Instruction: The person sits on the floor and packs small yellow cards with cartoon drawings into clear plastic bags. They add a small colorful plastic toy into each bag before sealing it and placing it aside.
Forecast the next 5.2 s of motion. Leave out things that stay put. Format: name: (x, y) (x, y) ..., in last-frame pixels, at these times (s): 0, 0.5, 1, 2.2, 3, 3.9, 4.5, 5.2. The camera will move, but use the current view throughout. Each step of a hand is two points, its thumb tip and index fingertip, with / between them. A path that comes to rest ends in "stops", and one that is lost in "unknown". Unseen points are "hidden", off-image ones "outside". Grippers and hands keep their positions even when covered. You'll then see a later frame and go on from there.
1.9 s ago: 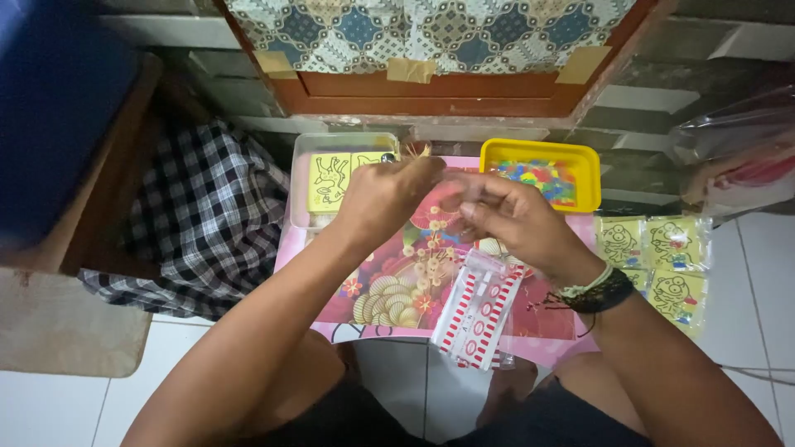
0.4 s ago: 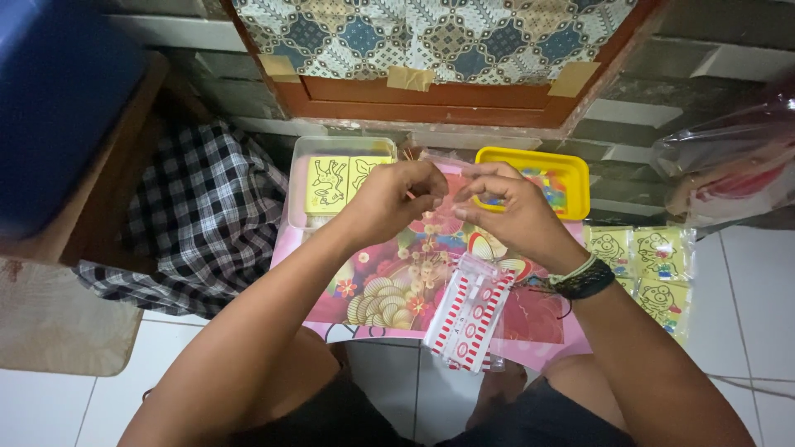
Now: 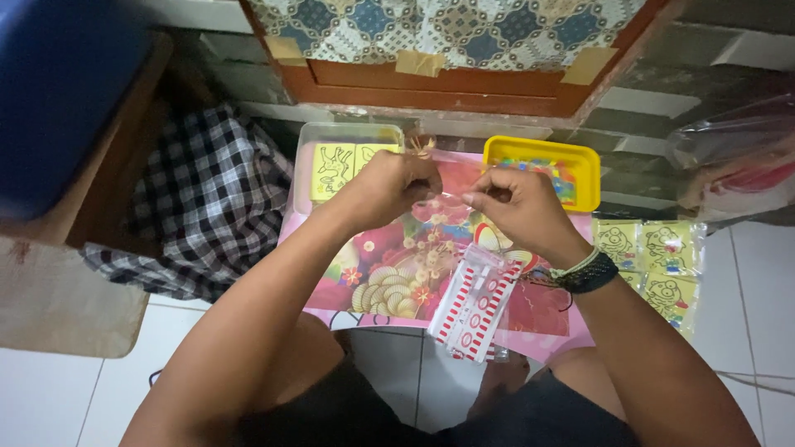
clear plastic bag: (445, 209) (378, 152) (326, 156) (319, 155) (352, 141) (439, 204) (432, 211) (436, 217)
yellow card with fish drawing: (373, 161) (373, 161) (373, 161) (365, 161) (419, 142) (504, 125) (511, 125) (489, 135)
left hand: (427, 197)/(429, 195) (350, 172)/(355, 166) (303, 181)/(310, 178) (296, 172)/(301, 171) (338, 162)/(340, 158) (421, 193)/(429, 184) (414, 195)/(423, 190) (416, 191)/(427, 180)
right hand: (471, 202)/(470, 200) (448, 194)/(440, 185) (370, 171)/(383, 161) (376, 186)/(377, 179) (484, 142)/(470, 137) (534, 135)/(543, 135) (557, 123)/(571, 122) (531, 142)/(541, 132)

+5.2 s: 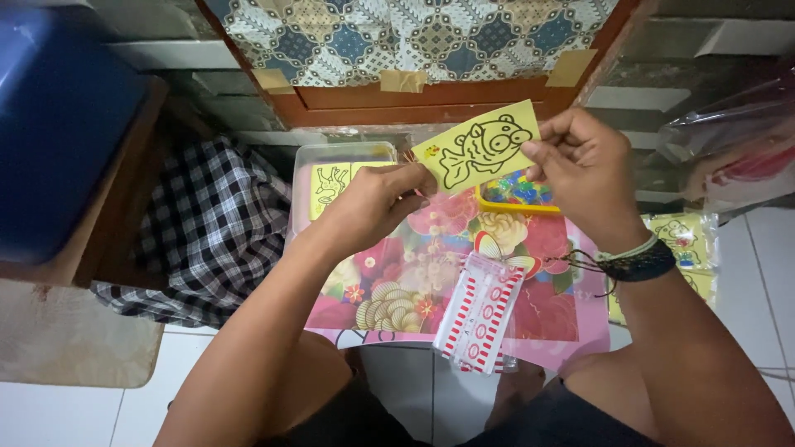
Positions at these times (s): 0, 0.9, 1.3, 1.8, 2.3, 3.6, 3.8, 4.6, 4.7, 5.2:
clear plastic bag: (437, 230) (434, 227) (438, 224) (443, 217) (445, 199) (446, 130) (421, 127) (404, 120) (406, 120) (422, 130)
yellow card with fish drawing: (478, 147) (478, 171) (452, 199) (456, 187) (442, 200) (423, 135) (398, 129) (381, 126) (381, 127) (397, 135)
left hand: (417, 206)/(426, 194) (418, 204)/(427, 155) (441, 202)/(452, 159) (447, 217)/(449, 182) (459, 199)/(453, 161) (403, 146)/(397, 122) (375, 134)/(367, 115) (356, 137)/(348, 120) (356, 138)/(349, 121) (373, 148)/(369, 131)
right hand: (528, 151)/(536, 140) (525, 167)/(528, 164) (489, 193)/(491, 184) (491, 167)/(494, 161) (484, 177)/(480, 161) (511, 144)/(513, 154) (541, 162)/(540, 158) (539, 186)/(546, 187) (544, 179)/(548, 184) (551, 135)/(550, 116)

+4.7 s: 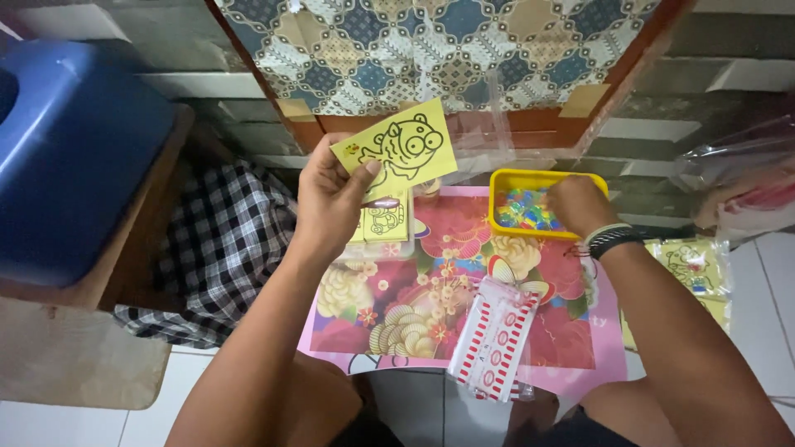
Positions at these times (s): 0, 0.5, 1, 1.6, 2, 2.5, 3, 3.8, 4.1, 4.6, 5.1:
clear plastic bag: (419, 144) (434, 154) (457, 170) (473, 184) (477, 184) (477, 182) (482, 189) (471, 181) stops
yellow card with fish drawing: (395, 150) (410, 158) (435, 173) (454, 185) (457, 185) (457, 182) (463, 190) (451, 182) (462, 187) stops
multicolored plastic toy strip: hidden (555, 152) (537, 172) (520, 190) (523, 191) (521, 193) (494, 192) (474, 181) (469, 190) (453, 206) (444, 204)
left hand: (371, 160)/(364, 144) (387, 170)/(384, 154) (410, 181)/(406, 162) (429, 193)/(428, 168) (431, 194)/(430, 169) (428, 190)/(429, 164) (457, 203)/(446, 176) (451, 192)/(433, 164) (457, 199)/(445, 170) (456, 199)/(446, 171) (445, 193)/(438, 160)
right hand: (549, 201)/(553, 206) (557, 158)/(556, 141) (541, 176)/(539, 161) (527, 188)/(520, 169) (533, 191)/(523, 176) (535, 193)/(522, 175) (508, 199)/(516, 182) (499, 229)/(496, 181) (476, 245)/(476, 195) (472, 245)/(468, 197) (481, 232)/(475, 205)

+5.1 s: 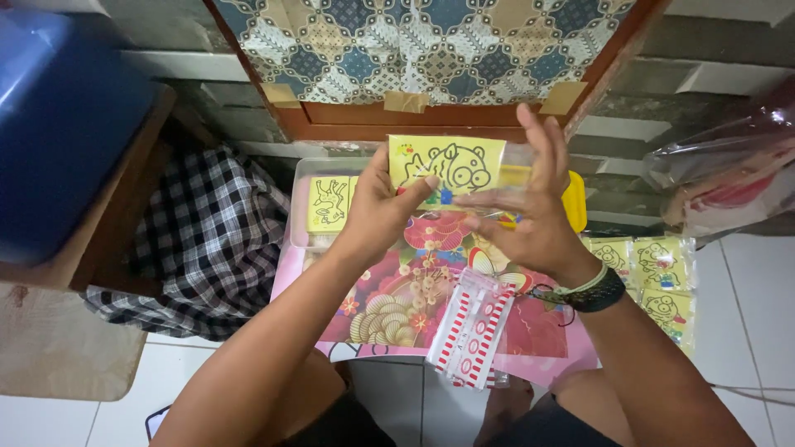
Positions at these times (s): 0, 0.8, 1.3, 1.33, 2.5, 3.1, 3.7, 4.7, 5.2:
clear plastic bag: (463, 173) (473, 181) (471, 181) (471, 180) (379, 159) (366, 154) (369, 154) (379, 152) (412, 150)
yellow card with fish drawing: (445, 173) (462, 184) (453, 184) (452, 184) (362, 163) (349, 161) (352, 158) (361, 157) (392, 154)
multicolored plastic toy strip: (429, 195) (460, 213) (443, 206) (442, 205) (357, 182) (343, 179) (345, 178) (354, 176) (382, 173)
left hand: (431, 184)/(425, 149) (459, 239)/(412, 126) (446, 228)/(445, 144) (442, 226)/(443, 145) (355, 202)/(351, 128) (341, 197)/(333, 120) (344, 195)/(335, 118) (354, 192)/(347, 114) (381, 190)/(378, 114)
right hand: (465, 224)/(460, 197) (501, 172)/(493, 184) (489, 187)/(489, 192) (490, 187)/(489, 189) (431, 186)/(426, 177) (436, 191)/(435, 168) (438, 158)/(447, 161) (456, 164)/(446, 152) (516, 147)/(519, 151)

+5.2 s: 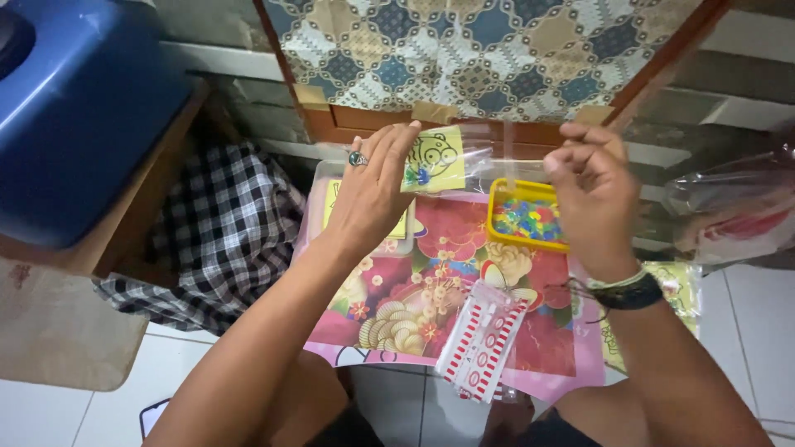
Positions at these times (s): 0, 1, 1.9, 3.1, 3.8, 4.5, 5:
clear plastic bag: (445, 158) (491, 170) (493, 180) (484, 168) (489, 172) (486, 156) (495, 180)
yellow card with fish drawing: (425, 160) (473, 172) (477, 179) (467, 170) (471, 173) (463, 161) (479, 189)
multicolored plastic toy strip: (414, 178) (458, 189) (466, 202) (461, 196) (465, 198) (462, 187) (479, 214)
thin wooden stick: (518, 160) (511, 179) (497, 190) (480, 183) (476, 188) hidden hidden
left hand: (410, 194)/(417, 121) (456, 202)/(472, 135) (459, 189)/(447, 168) (459, 185)/(453, 175) (463, 187)/(455, 177) (457, 176)/(448, 169) (455, 181)/(445, 155)
right hand: (546, 161)/(549, 164) (526, 183)/(529, 179) (526, 193)/(529, 184) (507, 199)/(492, 178) (505, 199)/(495, 188) (547, 175)/(583, 151) (525, 186)/(521, 187)

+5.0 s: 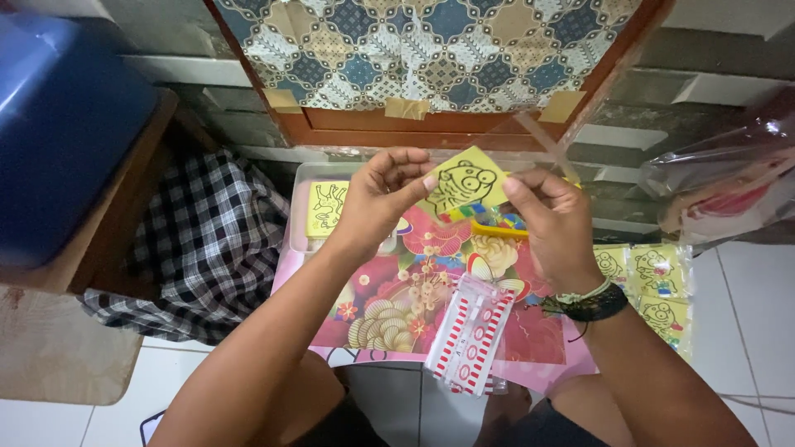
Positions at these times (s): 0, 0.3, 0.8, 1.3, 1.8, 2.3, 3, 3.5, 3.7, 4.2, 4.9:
clear plastic bag: (477, 178) (452, 209) (454, 200) (453, 202) (453, 202) (450, 211) (451, 204) (448, 216) (447, 218) (442, 226) (443, 231)
yellow card with fish drawing: (461, 187) (447, 217) (447, 220) (446, 222) (443, 225) (440, 232) (445, 219) (448, 220) (447, 220) (442, 226) (443, 231)
multicolored plastic toy strip: (462, 214) (457, 234) (461, 236) (462, 238) (462, 244) (460, 254) (464, 236) (471, 238) (468, 237) (460, 239) (466, 244)
left hand: (436, 181)/(424, 154) (449, 189)/(447, 188) (423, 174)/(428, 196) (425, 174)/(429, 198) (420, 173)/(427, 195) (419, 176)/(428, 186) (435, 193)/(453, 174) (443, 207)/(450, 174) (438, 208)/(449, 183) (431, 214)/(439, 200) (424, 213)/(425, 203)
right hand: (508, 183)/(504, 184) (476, 204)/(477, 202) (498, 185)/(480, 194) (500, 185)/(478, 197) (490, 194)/(476, 209) (489, 201)/(470, 208) (499, 186)/(515, 150) (477, 204)/(482, 176) (475, 205)/(481, 177) (477, 222)/(475, 211) (479, 204)/(479, 201)

